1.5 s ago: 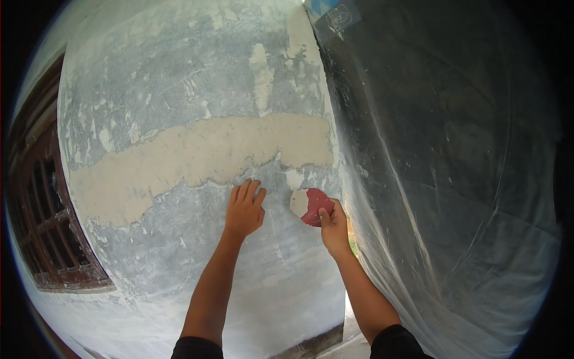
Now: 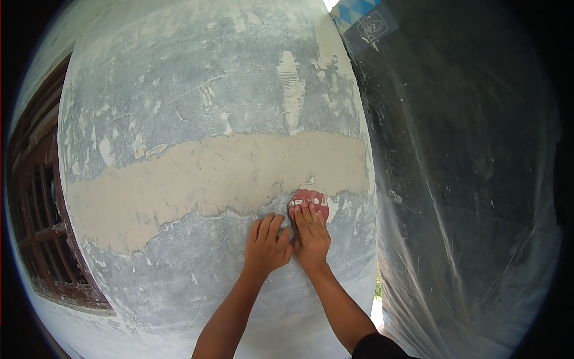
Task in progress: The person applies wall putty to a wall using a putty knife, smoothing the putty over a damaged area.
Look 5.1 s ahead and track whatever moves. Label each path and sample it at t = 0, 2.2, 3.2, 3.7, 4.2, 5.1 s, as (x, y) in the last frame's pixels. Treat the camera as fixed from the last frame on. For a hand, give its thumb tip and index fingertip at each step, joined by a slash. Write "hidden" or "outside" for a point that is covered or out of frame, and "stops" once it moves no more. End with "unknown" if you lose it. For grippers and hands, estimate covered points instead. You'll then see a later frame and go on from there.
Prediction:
red plastic putty knife: (309, 204) (337, 161) (338, 174) (320, 187) (337, 202) (330, 200)
right hand: (302, 228)/(297, 207) (346, 159)/(347, 142) (349, 172)/(354, 157) (335, 187)/(342, 174) (346, 200)/(356, 191) (341, 203)/(351, 198)

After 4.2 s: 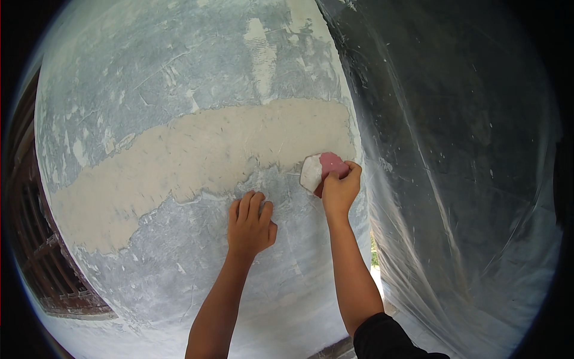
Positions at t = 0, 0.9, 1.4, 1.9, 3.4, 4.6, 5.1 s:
red plastic putty knife: (322, 173) (315, 171) (319, 181) (340, 186) (309, 171) (329, 189) (326, 183)
right hand: (332, 170)/(341, 161) (327, 174)/(337, 168) (332, 179)/(338, 177) (354, 186)/(361, 185) (327, 170)/(331, 168) (343, 182)/(344, 183) (343, 180)/(344, 180)

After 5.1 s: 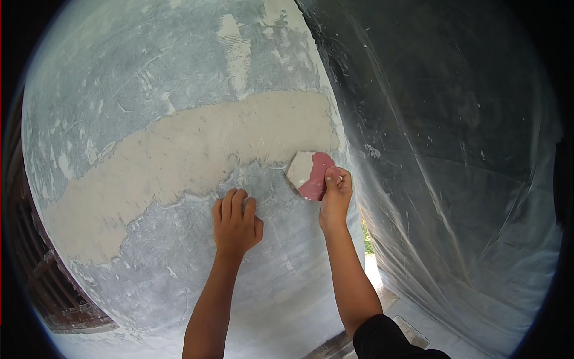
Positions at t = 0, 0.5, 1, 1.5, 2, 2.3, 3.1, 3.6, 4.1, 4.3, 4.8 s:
red plastic putty knife: (311, 175) (312, 163) (294, 153) (284, 156) (289, 158) (293, 158) (323, 170) (324, 168) (325, 169) (323, 171) (334, 216)
right hand: (328, 170)/(329, 170) (330, 160)/(331, 162) (313, 146)/(316, 146) (302, 148)/(304, 148) (306, 150)/(308, 149) (310, 149)/(311, 149) (334, 159)/(334, 159) (341, 161)/(340, 161) (339, 163)/(340, 161) (339, 163)/(339, 163) (350, 209)/(349, 211)

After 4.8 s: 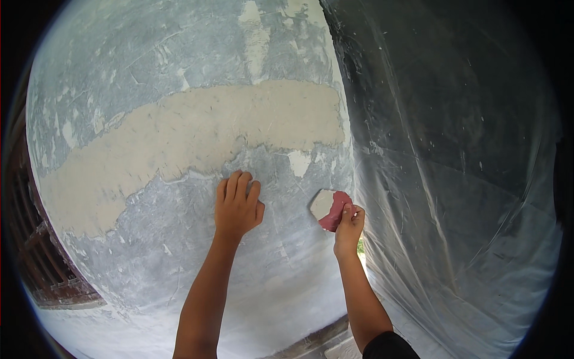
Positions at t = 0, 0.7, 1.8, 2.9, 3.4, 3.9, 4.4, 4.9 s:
red plastic putty knife: (333, 209) (349, 282) outside outside outside outside outside outside
left hand: (254, 199)/(255, 184) (318, 309)/(323, 300) outside outside outside outside outside outside
right hand: (349, 204)/(348, 206) (359, 278)/(361, 275) outside outside outside outside outside outside

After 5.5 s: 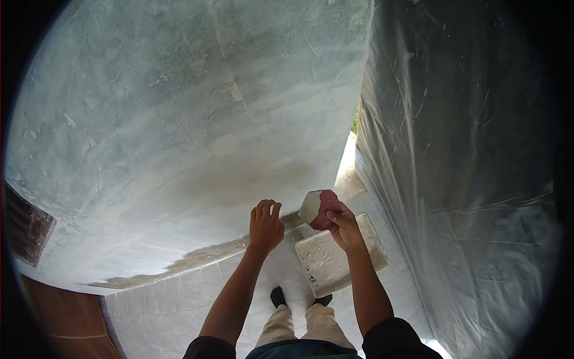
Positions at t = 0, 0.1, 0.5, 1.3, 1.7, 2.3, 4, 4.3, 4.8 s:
red plastic putty knife: (320, 209) (320, 200) (310, 137) outside outside outside hidden hidden hidden
left hand: (276, 221)/(279, 205) (274, 213)/(277, 197) (254, 159)/(258, 137) (163, 33)/(166, 8) (163, 36)/(163, 24) (161, 38)/(156, 26) unknown
right hand: (328, 212)/(327, 201) (328, 204)/(327, 192) (321, 147)/(319, 133) outside outside (191, 4)/outside unknown

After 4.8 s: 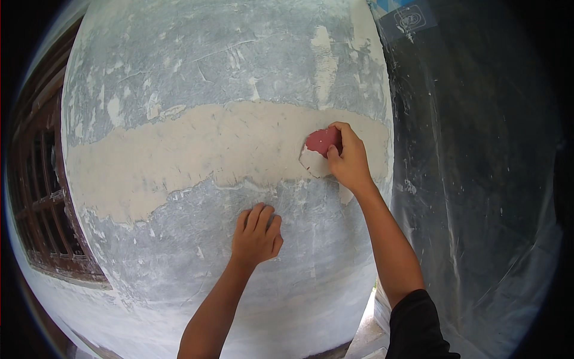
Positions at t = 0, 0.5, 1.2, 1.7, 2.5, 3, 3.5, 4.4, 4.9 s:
red plastic putty knife: (320, 150) (323, 149) (329, 149) (353, 148) (336, 149) (335, 147) (331, 146) (329, 160) (344, 169)
right hand: (335, 146)/(334, 127) (340, 146)/(342, 128) (342, 148)/(345, 130) (360, 147)/(366, 133) (350, 147)/(354, 130) (347, 147)/(352, 131) (343, 146)/(346, 128) (342, 161)/(348, 146) (352, 168)/(359, 156)

